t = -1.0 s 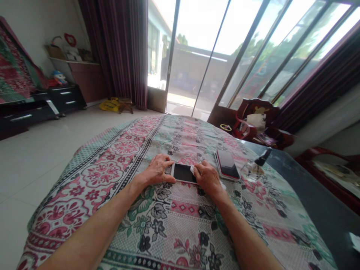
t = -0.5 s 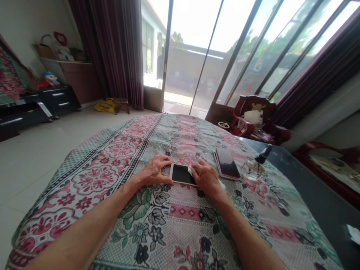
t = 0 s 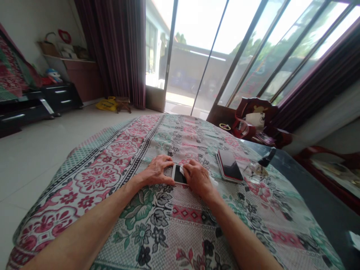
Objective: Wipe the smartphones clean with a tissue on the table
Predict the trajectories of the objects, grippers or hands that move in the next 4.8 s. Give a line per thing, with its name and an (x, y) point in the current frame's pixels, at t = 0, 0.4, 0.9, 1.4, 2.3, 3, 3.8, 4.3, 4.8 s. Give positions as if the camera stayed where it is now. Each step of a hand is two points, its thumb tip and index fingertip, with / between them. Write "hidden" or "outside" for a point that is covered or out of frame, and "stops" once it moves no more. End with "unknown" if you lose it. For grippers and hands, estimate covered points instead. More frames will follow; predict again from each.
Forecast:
white tissue: (182, 170) (176, 169) (182, 170) (196, 173) (184, 170) (176, 168) (199, 174) (199, 172) (197, 185)
left hand: (174, 184)/(175, 167) (174, 184)/(176, 165) (174, 184)/(176, 166) (174, 184)/(177, 166) (174, 184)/(175, 166) (174, 183)/(176, 165) (173, 183)/(176, 165) (173, 182)/(176, 165) (172, 166)/(174, 163)
right hand: (184, 167)/(184, 172) (178, 166)/(179, 171) (183, 167)/(183, 172) (198, 170)/(197, 174) (185, 167)/(185, 172) (178, 166)/(179, 170) (200, 170)/(200, 175) (201, 169)/(201, 174) (201, 180)/(200, 187)

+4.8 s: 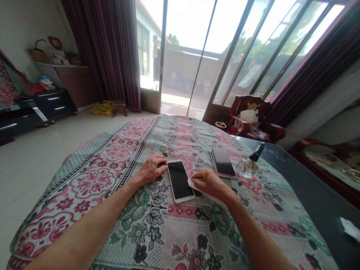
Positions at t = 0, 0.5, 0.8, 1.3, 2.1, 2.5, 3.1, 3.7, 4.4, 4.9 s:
white tissue: (191, 183) (186, 177) (183, 175) (182, 167) (170, 167) (173, 167) (181, 166) (171, 167) (180, 167) (184, 166)
left hand: (167, 166)/(169, 163) (170, 174)/(172, 165) (171, 177)/(172, 165) stops
right hand: (195, 178)/(194, 185) (188, 174)/(186, 175) (184, 172)/(183, 174) (183, 164)/(182, 167) (171, 165)/(172, 167) (175, 165)/(175, 168) (182, 164)/(183, 168) (172, 165)/(172, 167) (181, 164)/(181, 167) (185, 164)/(185, 167)

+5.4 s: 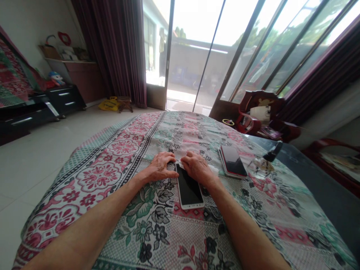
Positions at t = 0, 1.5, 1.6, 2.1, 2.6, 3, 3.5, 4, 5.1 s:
white smartphone: (189, 184) (189, 185) (188, 182) (184, 167) (183, 168) (182, 168) (179, 166) stops
white tissue: (181, 164) (186, 162) (186, 162) (196, 158) (199, 161) (196, 161) (193, 161) (191, 161) (188, 160)
left hand: (177, 176)/(176, 162) (188, 217)/(187, 167) (182, 209)/(184, 164) (175, 172)/(177, 150) (174, 177)/(178, 154) (175, 176)/(178, 154) (172, 177)/(169, 160) (166, 177)/(167, 161) (166, 176)/(165, 161)
right hand: (183, 162)/(184, 166) (189, 159)/(186, 160) (189, 158)/(187, 160) (201, 155)/(198, 156) (201, 156)/(198, 156) (198, 159)/(196, 161) (195, 159)/(194, 163) (193, 159)/(193, 165) (188, 158)/(189, 163)

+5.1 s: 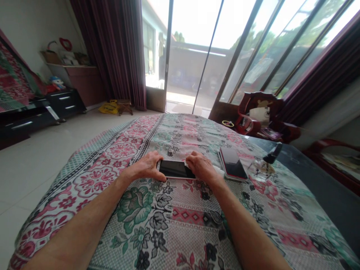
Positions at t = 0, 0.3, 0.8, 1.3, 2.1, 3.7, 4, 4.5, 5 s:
white smartphone: (177, 170) (178, 169) (176, 170) (175, 171) (181, 172) (185, 179) stops
white tissue: (187, 163) (190, 164) (180, 163) (167, 161) (177, 163) (181, 166) (182, 166) (176, 162) (178, 163)
left hand: (164, 180)/(164, 165) (165, 180)/(163, 166) (165, 180)/(164, 164) (165, 181)/(165, 150) (168, 181)/(165, 167) (164, 177)/(171, 166) (166, 172)/(171, 168) stops
right hand: (186, 160)/(188, 166) (191, 161)/(192, 166) (180, 161)/(182, 165) (167, 159)/(168, 164) (178, 160)/(180, 166) (185, 164)/(183, 168) (185, 164)/(183, 168) (177, 159)/(176, 162) (179, 161)/(177, 162)

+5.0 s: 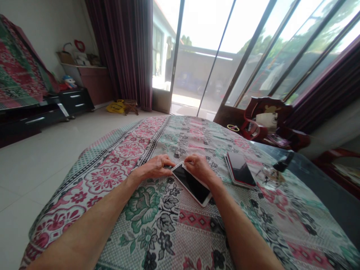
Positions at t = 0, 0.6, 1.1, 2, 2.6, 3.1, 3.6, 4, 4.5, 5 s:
white smartphone: (192, 184) (191, 184) (191, 186) (190, 191) stops
white tissue: (184, 166) (182, 165) (179, 166) (198, 176) (185, 187) (189, 171) (182, 173) (187, 171) (184, 177) (182, 191)
right hand: (186, 163)/(184, 164) (184, 162)/(184, 167) (182, 162)/(181, 166) (198, 171)/(196, 176) (185, 185)/(182, 188) (190, 167)/(187, 170) (183, 170)/(183, 175) (189, 169)/(188, 172) (185, 174)/(184, 177) (184, 189)/(184, 193)

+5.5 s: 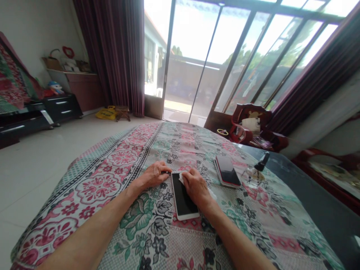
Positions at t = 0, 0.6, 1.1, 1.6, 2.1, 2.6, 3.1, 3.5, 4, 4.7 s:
white smartphone: (184, 195) (183, 194) (183, 194) (183, 195) (183, 196) (184, 194) (183, 187) (182, 187) (183, 187) (185, 189)
white tissue: (182, 178) (175, 191) (183, 182) (176, 188) (175, 194) (187, 181) (189, 178) stops
left hand: (168, 174)/(173, 173) (169, 175)/(174, 173) (169, 175)/(174, 172) (169, 175)/(174, 172) (169, 175)/(174, 173) (172, 179)/(173, 173) (174, 179)/(180, 172) (172, 178)/(179, 173) (173, 191)/(179, 175) (172, 208)/(182, 174)
right hand: (184, 176)/(182, 178) (180, 188)/(178, 194) (187, 181)/(185, 185) (181, 186)/(180, 190) (180, 190)/(178, 193) (191, 177)/(189, 181) (193, 176)/(191, 180) (193, 177)/(190, 178) (193, 176)/(190, 176) (195, 174)/(191, 175)

